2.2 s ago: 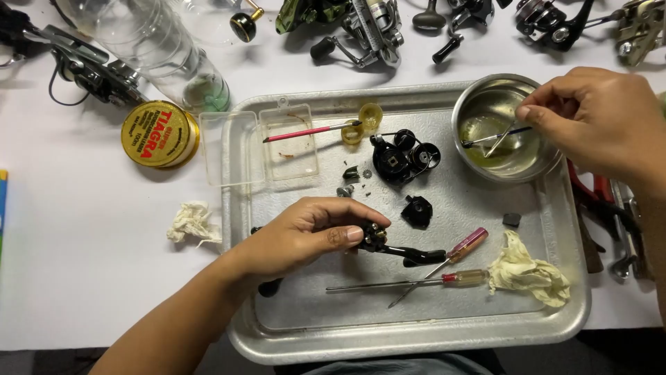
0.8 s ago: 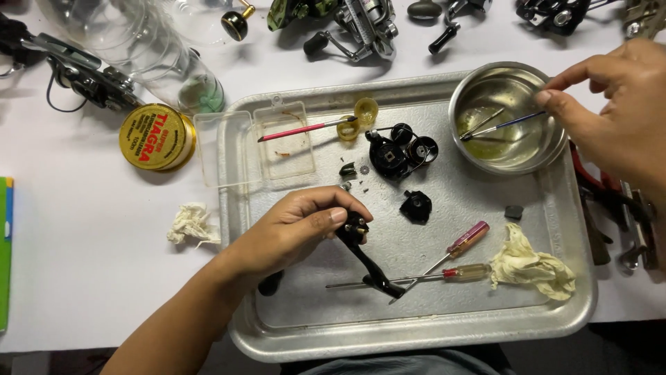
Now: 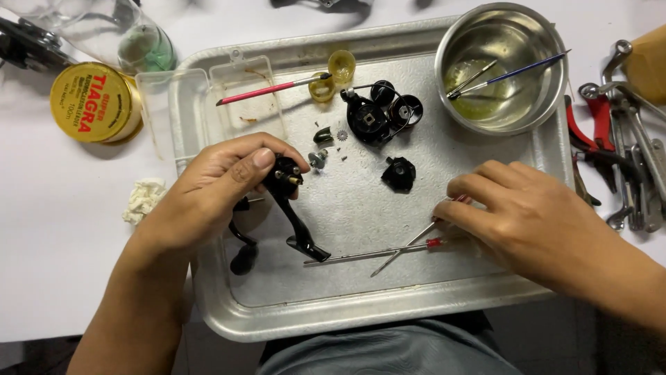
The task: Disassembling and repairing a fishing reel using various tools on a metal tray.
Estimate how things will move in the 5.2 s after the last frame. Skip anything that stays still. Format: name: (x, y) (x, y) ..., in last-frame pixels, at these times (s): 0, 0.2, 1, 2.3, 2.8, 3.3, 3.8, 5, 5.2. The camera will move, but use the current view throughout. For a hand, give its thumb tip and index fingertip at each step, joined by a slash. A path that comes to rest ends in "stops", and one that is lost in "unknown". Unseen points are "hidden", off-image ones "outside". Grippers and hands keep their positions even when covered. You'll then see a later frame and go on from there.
long screwdriver with red collar: (411, 249) (410, 249) (463, 199) (452, 197) (444, 196) (446, 188) (448, 175) stops
left hand: (270, 155)/(307, 166) (270, 161)/(309, 171) (276, 160)/(308, 173) (282, 165)/(307, 175) (290, 173)/(299, 176) (292, 161)/(290, 178) (291, 162)/(292, 179) (297, 165)/(301, 175) (294, 164)/(295, 182)
right hand: (466, 219)/(445, 206) (444, 241)/(443, 228) (529, 214)/(505, 199) (514, 213)/(491, 198) (497, 204)/(471, 197) (480, 200)/(492, 193) (471, 190)/(486, 169) (476, 186)/(478, 181) (464, 186)/(486, 176)

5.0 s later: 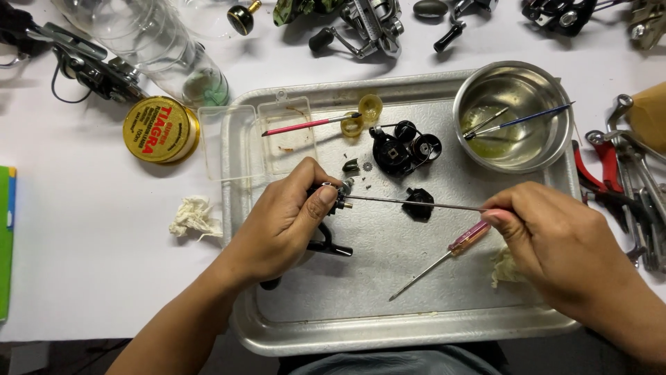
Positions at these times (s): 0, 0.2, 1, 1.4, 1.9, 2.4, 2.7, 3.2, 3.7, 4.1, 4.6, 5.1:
black fishing reel body: (328, 206) (326, 208) (328, 208) (332, 211) (331, 211) (332, 214) (332, 215) (329, 211) (332, 217) stops
long screwdriver with red collar: (460, 207) (459, 207) (458, 212) (463, 214) (462, 218) (460, 218) (459, 221) (464, 213) (453, 225) (452, 229) (452, 251) (450, 235)
left hand: (332, 190)/(332, 199) (329, 189)/(327, 205) (333, 191)/(327, 204) (336, 193)/(330, 207) (336, 194)/(330, 205) (339, 196)/(333, 209) (339, 197)/(333, 210) (335, 191)/(326, 205) (337, 194)/(329, 210) (339, 198)/(336, 210) (350, 214)/(347, 217) (339, 196)/(331, 212)
right hand: (489, 219)/(491, 214) (478, 218)/(499, 209) (483, 222)/(477, 207) (480, 227)/(501, 217) (476, 236)/(497, 218) (468, 222)/(466, 217) (452, 229)/(473, 226) (457, 214)/(458, 210) (458, 230)/(449, 225) (463, 240)/(448, 229) (459, 262)/(429, 249) (453, 243)/(443, 217)

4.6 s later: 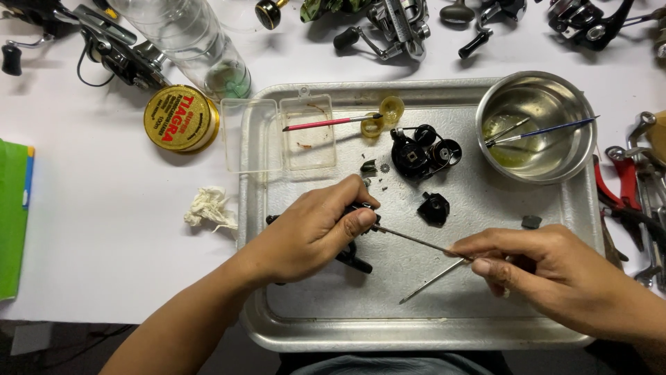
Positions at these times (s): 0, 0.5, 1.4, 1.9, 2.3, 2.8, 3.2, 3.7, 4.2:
long screwdriver with red collar: (468, 257) (468, 242) (470, 265) (471, 253) (476, 248) (479, 238) (483, 245) (488, 232) (487, 227)
left hand: (372, 214)/(366, 217) (361, 196)/(350, 212) (365, 208)/(356, 221) (364, 204)/(356, 213) (360, 200)/(356, 211) stops
right hand: (475, 269)/(444, 254) (472, 250)/(463, 223) (477, 280)/(453, 261) (491, 266)/(471, 261) (497, 258)/(476, 246) (495, 257)/(493, 226) (508, 243)/(501, 238) (501, 249)/(510, 236) (499, 243)/(520, 226)

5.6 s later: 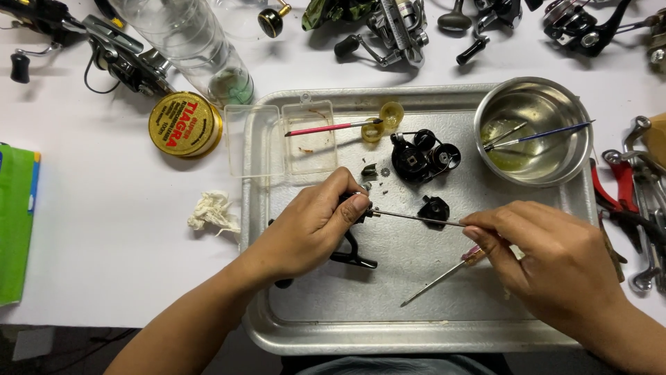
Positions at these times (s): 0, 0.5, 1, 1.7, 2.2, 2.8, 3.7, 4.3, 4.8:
black fishing reel body: (356, 218) (351, 213) (355, 226) (353, 228) (354, 238) (354, 243) (363, 241) (352, 230) (357, 231)
long screwdriver with red collar: (477, 227) (481, 230) (486, 227) (458, 264) (443, 267) stops
small black bushing: hidden hidden hidden hidden hidden hidden (381, 233) (404, 207) (402, 196)
left hand: (364, 197)/(356, 208) (357, 193)/(348, 205) (375, 217)/(396, 209) (368, 205)/(363, 212) (368, 213)/(354, 224) (369, 218)/(358, 228) (372, 221)/(367, 229) (361, 204)/(353, 216) (366, 209)/(358, 221)
right hand: (471, 228)/(466, 226) (477, 231)/(483, 230) (476, 222)/(482, 224) (446, 267)/(449, 258) (393, 242)/(393, 225) (381, 237)/(387, 238) (383, 236)/(384, 232) (412, 202)/(414, 198) (402, 205)/(408, 187)

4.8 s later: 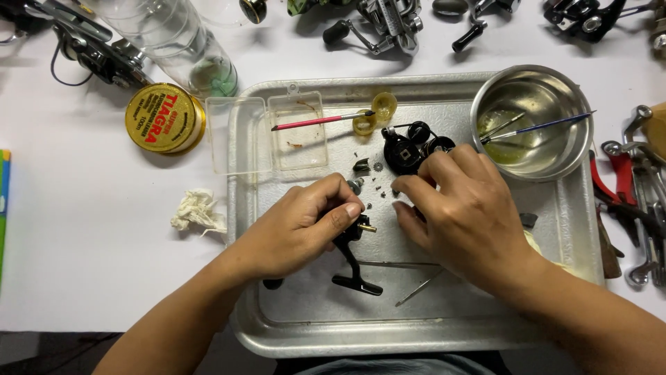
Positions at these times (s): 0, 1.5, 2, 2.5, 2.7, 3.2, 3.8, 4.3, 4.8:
black fishing reel body: (350, 229) (346, 234) (346, 241) (347, 247) (347, 247) (347, 247) (351, 241) stops
left hand: (358, 207)/(350, 218) (360, 207)/(349, 220) (363, 215)/(350, 226) (365, 220)/(350, 230) (365, 222)/(349, 230) (367, 229)/(355, 233) (373, 250)/(374, 231) (376, 256)/(378, 234) (373, 254)/(369, 223)
right hand: (397, 200)/(402, 182) (398, 194)/(402, 188) (373, 234)/(378, 226) (378, 237)/(380, 231) (378, 239)/(382, 238) (375, 244)/(385, 249) (382, 240)/(384, 238) (383, 245)/(391, 245) (381, 240)/(386, 232)

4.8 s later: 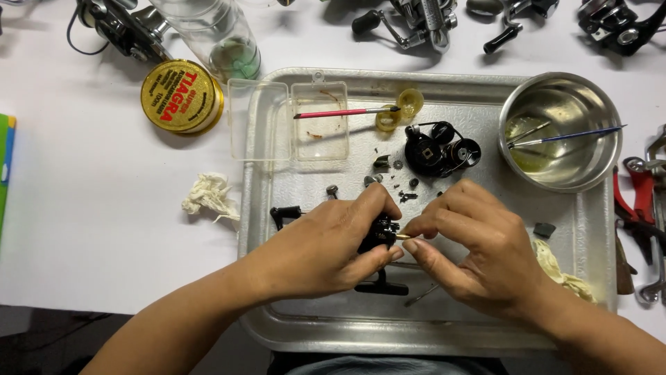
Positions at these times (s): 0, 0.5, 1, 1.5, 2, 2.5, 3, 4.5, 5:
black fishing reel body: (377, 237) (378, 243) (374, 240) (386, 232) (385, 231) (394, 234) (383, 240) (397, 247) (405, 246)
left hand: (394, 254)/(391, 221) (395, 259)/(389, 233) (399, 262)/(397, 232) (402, 250)/(414, 229) (406, 250)/(406, 226) (398, 230)/(415, 215) (391, 215)/(390, 221) (397, 225)/(412, 231) (402, 234)/(419, 234)
right hand: (404, 240)/(409, 232) (404, 244)/(412, 245) (411, 248)/(416, 241) (414, 245)/(421, 236) (420, 240)/(426, 236) (428, 219)/(424, 217) (416, 227)/(413, 224) (429, 249)/(436, 239) (430, 252)/(433, 239)

